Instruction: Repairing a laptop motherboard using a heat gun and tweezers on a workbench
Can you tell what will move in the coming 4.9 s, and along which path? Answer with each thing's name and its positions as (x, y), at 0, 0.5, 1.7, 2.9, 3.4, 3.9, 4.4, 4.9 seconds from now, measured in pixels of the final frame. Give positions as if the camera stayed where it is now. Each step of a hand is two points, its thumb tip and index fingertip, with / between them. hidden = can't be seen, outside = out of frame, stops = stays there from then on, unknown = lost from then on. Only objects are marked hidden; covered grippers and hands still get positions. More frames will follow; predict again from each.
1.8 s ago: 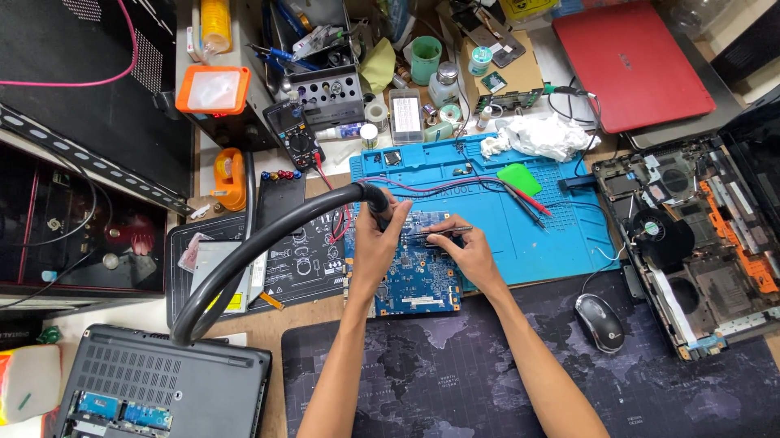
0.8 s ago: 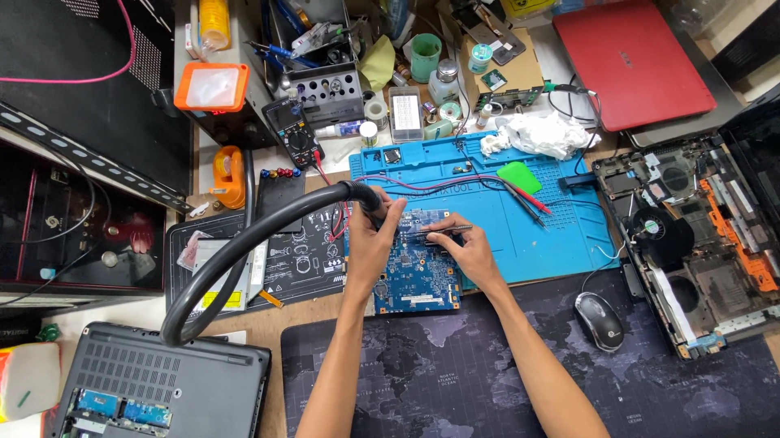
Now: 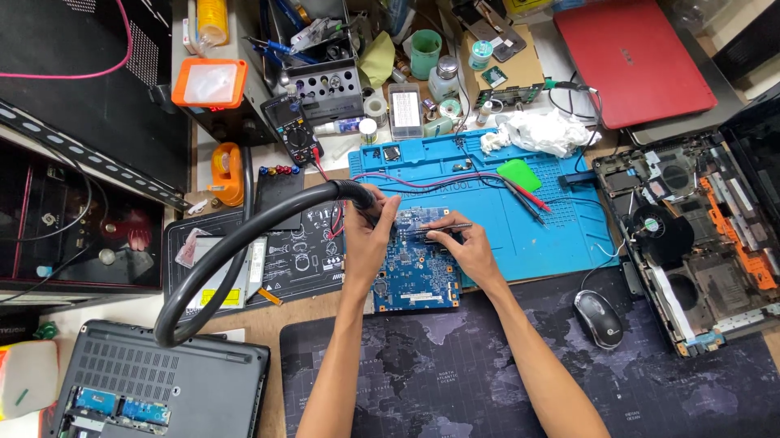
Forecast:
black heat gun with hose: (366, 202) (366, 202) (371, 200) (334, 216) (335, 215) (336, 220) (336, 216) (372, 191)
metal tweezers: (441, 229) (441, 229) (442, 228) (453, 161) (444, 162) (438, 166) (443, 164) (453, 160)
left hand: (397, 199)/(388, 205) (396, 198)/(387, 202) (402, 198)/(395, 202) (364, 203)/(350, 205) (366, 203)/(351, 206) (367, 206)/(353, 210) (363, 199)/(349, 206) (403, 187)/(394, 193)
right hand: (429, 232)/(428, 225) (430, 230)/(427, 225) (426, 232)/(426, 226) (445, 167)/(450, 157) (437, 165)/(442, 158) (426, 170)/(432, 163) (432, 166)/(438, 162) (447, 162)/(452, 158)

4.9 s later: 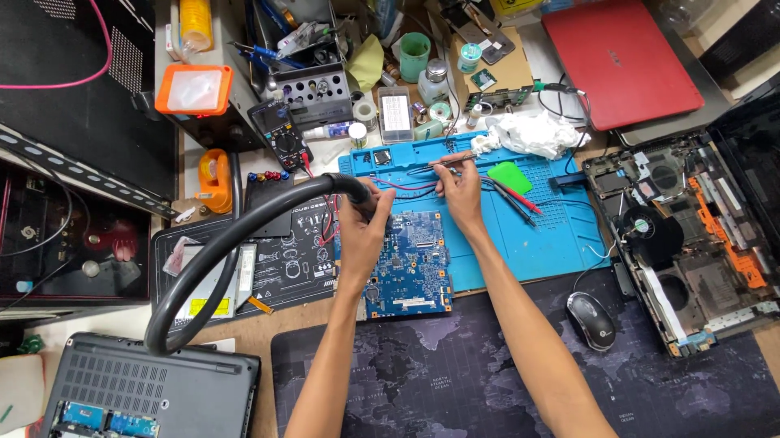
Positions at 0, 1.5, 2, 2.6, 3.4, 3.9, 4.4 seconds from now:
metal tweezers: (444, 163) (427, 168) (434, 164) (443, 162) (450, 161) (440, 216) (441, 219)
right hand: (437, 165)/(442, 161) (419, 171)/(422, 165) (429, 164)/(431, 162) (440, 161)/(442, 160) (445, 163)/(446, 158) (432, 218)/(430, 211) (435, 221)/(433, 216)

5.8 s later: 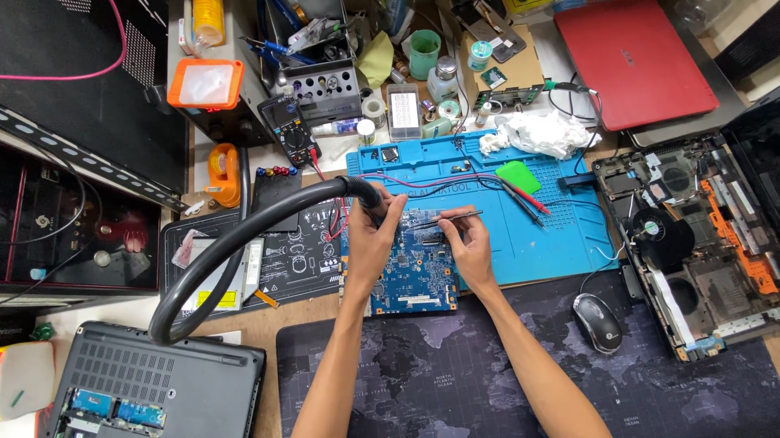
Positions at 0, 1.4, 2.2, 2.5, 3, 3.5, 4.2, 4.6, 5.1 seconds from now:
right hand: (442, 219)/(440, 216) (440, 219)/(437, 216) (438, 221)/(435, 219) (435, 224)/(433, 221) (432, 226)/(431, 221) (428, 229)/(426, 225) stops

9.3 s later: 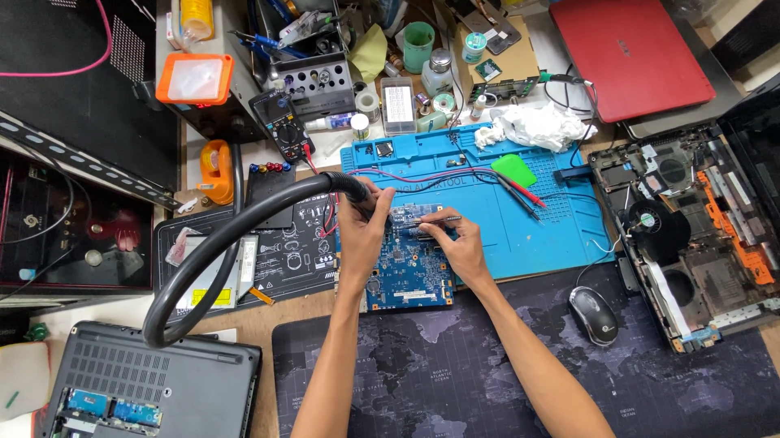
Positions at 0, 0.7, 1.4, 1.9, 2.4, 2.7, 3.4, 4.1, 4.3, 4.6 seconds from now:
black heat gun with hose: (358, 195) (356, 197) (329, 206) (322, 210) (328, 208) (330, 206) (316, 216) (273, 234) (275, 232) (287, 226)
metal tweezers: (433, 221) (436, 220) (462, 166) (434, 153) (433, 153) (435, 153) (456, 148) (378, 180) (378, 182) (409, 180)
left hand: (391, 191)/(382, 196) (387, 193)/(376, 199) (362, 197)/(351, 202) (357, 200)/(344, 204) (363, 200)/(350, 203) (365, 200)/(352, 202) (353, 203)/(340, 208) (297, 210)/(281, 219) (304, 211)/(286, 220) (314, 206)/(299, 215)
right hand: (422, 222)/(419, 218) (423, 221)/(421, 217) (453, 165)/(454, 163) (432, 151)/(432, 148) (430, 151)/(431, 149) (430, 152)/(431, 149) (456, 138)/(445, 146) (382, 195)/(384, 186) (384, 197)/(387, 192) (402, 187)/(408, 200)

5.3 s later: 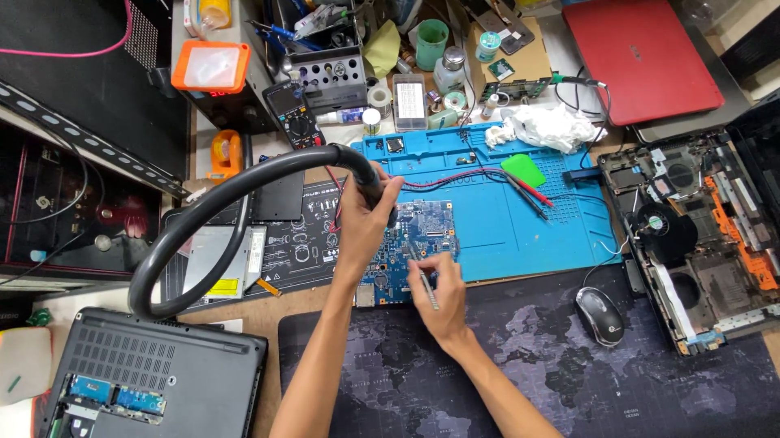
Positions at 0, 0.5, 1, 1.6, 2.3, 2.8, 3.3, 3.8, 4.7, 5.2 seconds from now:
black heat gun with hose: (367, 180) (374, 177) (367, 176) (372, 179) (373, 178) (377, 180) (379, 179) (383, 180) (382, 178) (375, 179)
metal tweezers: (425, 282) (410, 270) (407, 280) (406, 278) stops
right hand: (412, 265)/(419, 268) (400, 255)/(398, 256) (393, 266)/(398, 269) (394, 264)/(399, 271) (395, 260)/(400, 266) stops

